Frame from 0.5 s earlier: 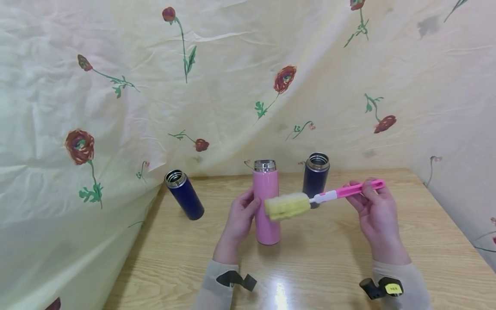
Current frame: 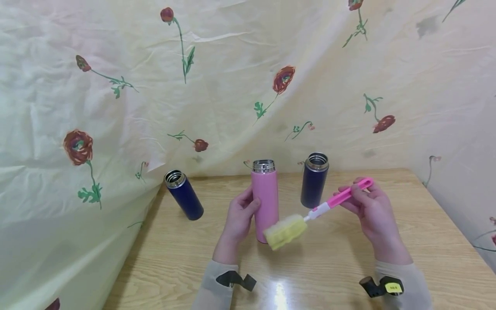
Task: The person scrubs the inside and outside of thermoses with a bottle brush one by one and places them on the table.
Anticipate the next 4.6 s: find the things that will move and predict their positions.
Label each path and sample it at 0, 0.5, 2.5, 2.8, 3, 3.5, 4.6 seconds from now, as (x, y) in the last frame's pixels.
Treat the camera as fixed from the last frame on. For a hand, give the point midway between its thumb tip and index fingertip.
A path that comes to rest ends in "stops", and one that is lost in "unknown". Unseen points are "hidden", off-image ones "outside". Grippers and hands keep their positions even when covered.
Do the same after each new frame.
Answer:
pink thermos: (266, 202) (265, 202) (274, 213) (272, 211) (269, 208) (266, 206) (272, 213)
pink-handled sponge bottle brush: (319, 211) (315, 218) (342, 182) (335, 187) (328, 195) (321, 212) (333, 189)
left hand: (268, 189) (267, 189) (278, 199) (276, 196) (272, 194) (269, 191) (278, 200)
right hand: (361, 185) (355, 188) (396, 181) (386, 182) (377, 182) (362, 186) (387, 182)

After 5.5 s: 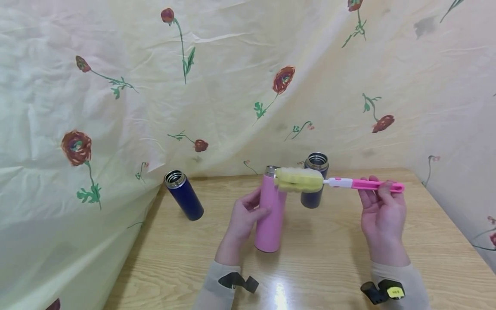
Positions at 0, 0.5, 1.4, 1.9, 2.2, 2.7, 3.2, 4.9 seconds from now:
pink-handled sponge bottle brush: (339, 183) (321, 204) (328, 196) (333, 188) (334, 188) (337, 187) hidden (345, 185)
right hand: (393, 183) (366, 184) (377, 182) (387, 182) stops

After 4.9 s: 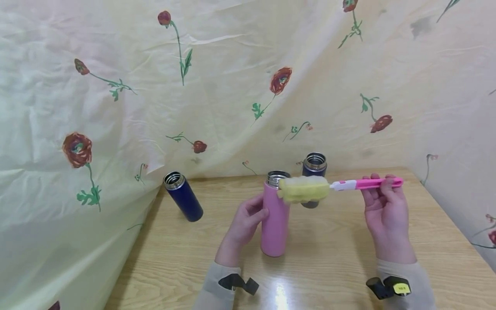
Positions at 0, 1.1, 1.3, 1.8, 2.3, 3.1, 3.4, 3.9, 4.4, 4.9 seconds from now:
pink thermos: (275, 215) (269, 211) (267, 210) (267, 208) (269, 211) (274, 215) (273, 211) (262, 197) (256, 184) (258, 184)
pink-handled sponge bottle brush: (343, 185) (326, 202) (322, 206) (316, 222) (326, 200) (338, 185) (330, 186) (322, 203) (316, 221) (314, 216)
left hand: (280, 201) (273, 194) (270, 192) (270, 192) (272, 194) (280, 200) (275, 194) (263, 180) (254, 168) (257, 168)

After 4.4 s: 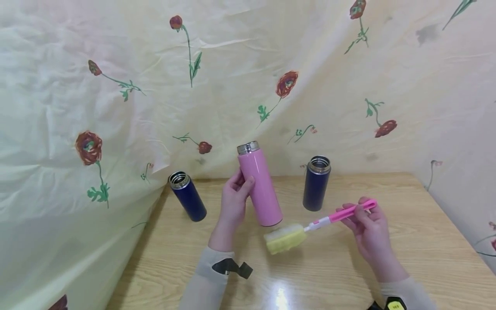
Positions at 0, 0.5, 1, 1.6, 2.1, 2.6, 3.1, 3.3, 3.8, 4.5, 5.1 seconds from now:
pink thermos: (260, 185) (262, 186) (263, 187) (263, 187) (265, 190) (261, 190) (278, 186) (285, 186) (288, 185) stops
pink-handled sponge bottle brush: (319, 224) (318, 218) (318, 220) (319, 216) (321, 219) (337, 217) (359, 212) stops
left hand: (258, 170) (261, 170) (260, 169) (261, 172) (263, 174) (261, 177) (279, 177) (286, 176) (291, 178) (294, 177) (283, 178)
right hand: (367, 204) (366, 203) (367, 203) (367, 202) (368, 206) (386, 204) (412, 203) (416, 204) (417, 204) (415, 203) (414, 200)

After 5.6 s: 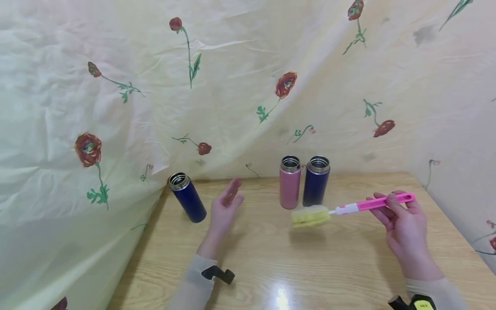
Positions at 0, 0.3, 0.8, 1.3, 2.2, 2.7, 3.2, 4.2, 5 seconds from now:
pink-handled sponge bottle brush: (349, 208) (339, 206) (324, 202) (302, 192) (252, 161) (230, 147) (215, 148) (197, 160) (193, 168)
dark blue thermos: (188, 198) (188, 198) (188, 198) (188, 198) (189, 198) (202, 203) stops
left hand: (247, 186) (216, 191) (172, 196) (178, 200) (194, 197) (207, 202) stops
right hand: (399, 194) (388, 191) (372, 183) (349, 167) (295, 132) (262, 117) (235, 116) (197, 137) (190, 149)

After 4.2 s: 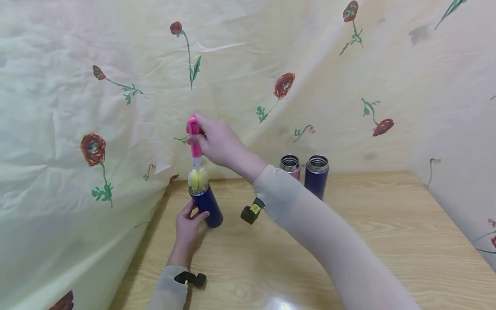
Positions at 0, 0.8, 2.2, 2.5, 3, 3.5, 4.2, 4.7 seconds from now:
pink-handled sponge bottle brush: (197, 159) (194, 167) (206, 186) (225, 186) (254, 193) (268, 195) (288, 193) (287, 200)
dark blue thermos: (206, 205) (206, 203) (208, 202) (221, 202) (240, 199) (251, 202) (252, 206) (252, 209)
left hand: (211, 205) (210, 204) (214, 202) (227, 202) (246, 203) (257, 206) (258, 210) (258, 213)
right hand: (197, 137) (190, 149) (206, 176) (230, 175) (272, 185) (297, 181) (327, 174) (322, 192)

